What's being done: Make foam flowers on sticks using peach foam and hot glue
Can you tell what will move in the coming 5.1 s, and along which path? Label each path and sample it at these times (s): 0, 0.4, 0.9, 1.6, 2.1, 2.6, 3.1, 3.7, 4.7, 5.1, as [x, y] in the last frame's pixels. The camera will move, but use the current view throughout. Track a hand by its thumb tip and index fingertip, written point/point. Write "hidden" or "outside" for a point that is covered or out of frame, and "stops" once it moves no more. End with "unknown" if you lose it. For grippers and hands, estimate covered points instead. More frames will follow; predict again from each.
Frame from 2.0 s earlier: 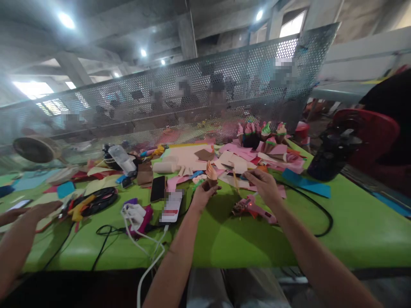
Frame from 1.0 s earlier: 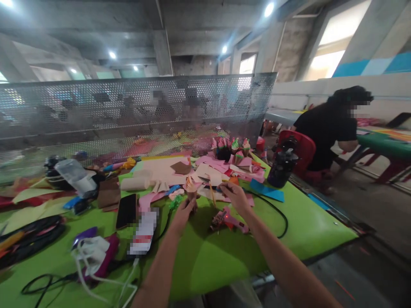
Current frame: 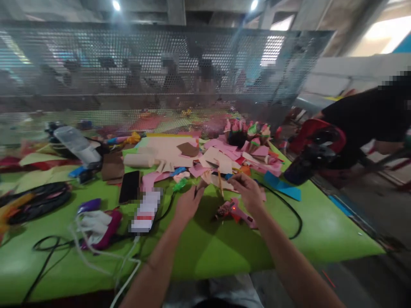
brown cone with peach swirl top: [204, 181] [211, 191] stops
left hand: [203, 190]/[198, 198] [203, 195]/[197, 206] [210, 178]/[213, 179] [215, 178]/[215, 179] [213, 177]/[216, 182] [213, 178]/[215, 180] [216, 180]/[216, 181] [214, 180]/[216, 180] [213, 181]/[213, 183] [213, 181]/[213, 183]
right hand: [228, 180]/[229, 183] [228, 183]/[230, 180] [224, 187]/[217, 178] [220, 193]/[211, 179] [226, 190]/[213, 180] [227, 189]/[216, 174] [225, 190]/[216, 175] [224, 190]/[215, 176] stops

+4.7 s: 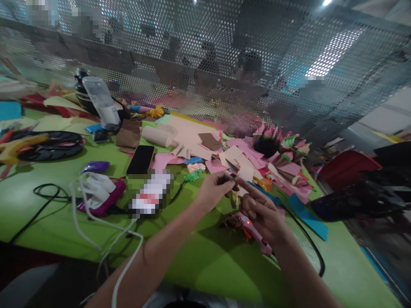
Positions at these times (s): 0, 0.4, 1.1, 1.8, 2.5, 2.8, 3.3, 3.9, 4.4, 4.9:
pink hot glue gun: [246, 225] [246, 225] [246, 225] [246, 225] [246, 225] [246, 225] [246, 225] [246, 225] [249, 224] [279, 224]
left hand: [236, 183]/[235, 185] [236, 183]/[235, 185] [235, 183]/[234, 185] [235, 178]/[235, 182] [234, 179]/[234, 184] [232, 179]/[235, 182] [210, 170]/[212, 168] [218, 199]/[217, 186] [225, 198]/[220, 174] [206, 182]/[208, 178]
right hand: [247, 200]/[237, 182] [247, 199]/[237, 182] [249, 199]/[238, 182] [254, 196]/[242, 177] [245, 201]/[237, 183] [248, 199]/[237, 183] [255, 188]/[252, 184] [258, 187]/[257, 178] [256, 238]/[254, 216] [295, 237]/[295, 226]

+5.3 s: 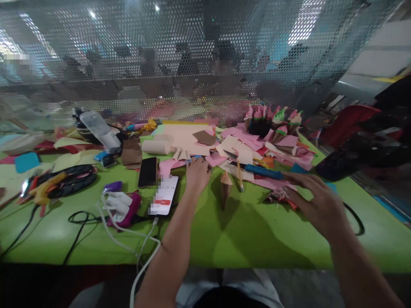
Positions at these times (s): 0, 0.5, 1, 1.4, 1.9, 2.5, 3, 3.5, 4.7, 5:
brown cone with peach swirl top: [225, 187] [225, 187] [225, 187] [225, 187] [225, 187] [225, 187] [226, 178] [226, 169] stops
left hand: [210, 170]/[210, 170] [227, 164]/[223, 167] [222, 163]/[222, 163] [219, 164]/[220, 165] [220, 165]/[221, 167] [221, 170]/[220, 175] [229, 187]/[227, 188] [235, 173]/[231, 166] [223, 157]/[234, 169] [224, 157]/[235, 171]
right hand: [284, 186]/[281, 175] [228, 168]/[225, 162] [238, 166]/[234, 168] [237, 166]/[236, 168] [238, 165]/[233, 166] [238, 165]/[240, 166] [241, 165]/[241, 164] [240, 165]/[239, 162] [245, 160]/[245, 155] [247, 158]/[246, 159]

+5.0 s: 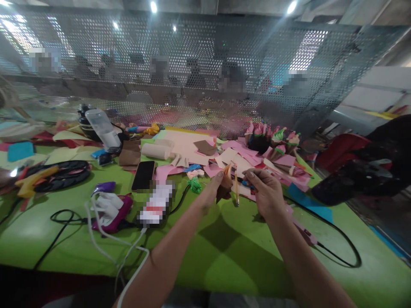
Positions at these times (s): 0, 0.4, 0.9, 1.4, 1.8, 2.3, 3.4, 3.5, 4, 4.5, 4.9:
brown cone with peach swirl top: [225, 183] [224, 184] [226, 181] [228, 182] [231, 182] [233, 183] stops
left hand: [223, 169]/[233, 184] [223, 168]/[234, 181] [226, 170]/[234, 177] [232, 177]/[234, 181] [236, 180]/[238, 180] [239, 182]/[240, 182] [241, 184]/[242, 184] stops
right hand: [246, 173]/[245, 174] [245, 173]/[244, 172] [246, 177]/[247, 174] [246, 176]/[248, 170] [249, 174]/[252, 169] [249, 174]/[252, 169] [254, 172]/[251, 168] [253, 172]/[250, 168] [250, 173]/[247, 170] stops

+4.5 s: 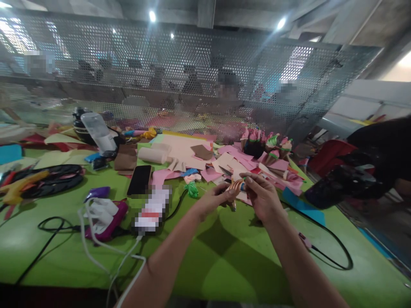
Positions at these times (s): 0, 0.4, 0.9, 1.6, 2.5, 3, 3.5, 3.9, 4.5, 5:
brown cone with peach swirl top: [234, 188] [233, 188] [232, 188] [232, 193] [232, 190] [232, 189] [232, 195] [231, 196] [225, 184] [230, 187]
left hand: [239, 190]/[239, 190] [240, 189]/[241, 190] [239, 187]/[240, 191] [233, 186]/[238, 194] [234, 188]/[237, 187] [237, 189]/[238, 188] [233, 187]/[240, 193] [232, 185]/[240, 191] [218, 172]/[234, 181] [213, 175]/[210, 169]
right hand: [245, 179]/[242, 176] [244, 179]/[242, 176] [241, 180]/[239, 177] [246, 180]/[243, 175] [244, 179]/[243, 175] [240, 181]/[241, 180] [243, 182]/[241, 177] [246, 181]/[242, 176] [232, 184]/[232, 176] [226, 196]/[228, 186]

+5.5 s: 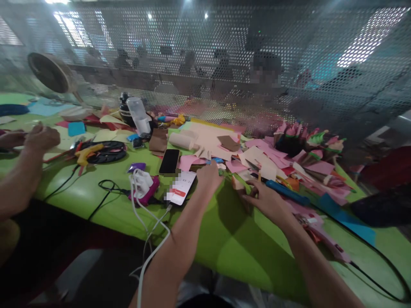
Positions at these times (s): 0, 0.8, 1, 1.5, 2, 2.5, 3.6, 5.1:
brown cone with peach swirl top: [243, 190] [248, 199] stops
green clay in plastic wrap: [221, 172] [254, 170] [255, 172] [252, 169] [259, 174] [263, 177] [261, 178] [260, 179]
left hand: [223, 177]/[216, 165] [259, 179]/[250, 157] [266, 182]/[258, 168] [259, 172]/[255, 176] [262, 180]/[264, 178] [263, 176]/[265, 179] [263, 180]/[265, 179] [262, 176]/[261, 179]
right hand: [243, 195]/[244, 183] [254, 181]/[252, 177] [255, 180]/[254, 182] [257, 179]/[259, 178] [261, 178]/[261, 177] [265, 179]/[263, 180] [264, 177]/[263, 175] [265, 178]/[272, 177]

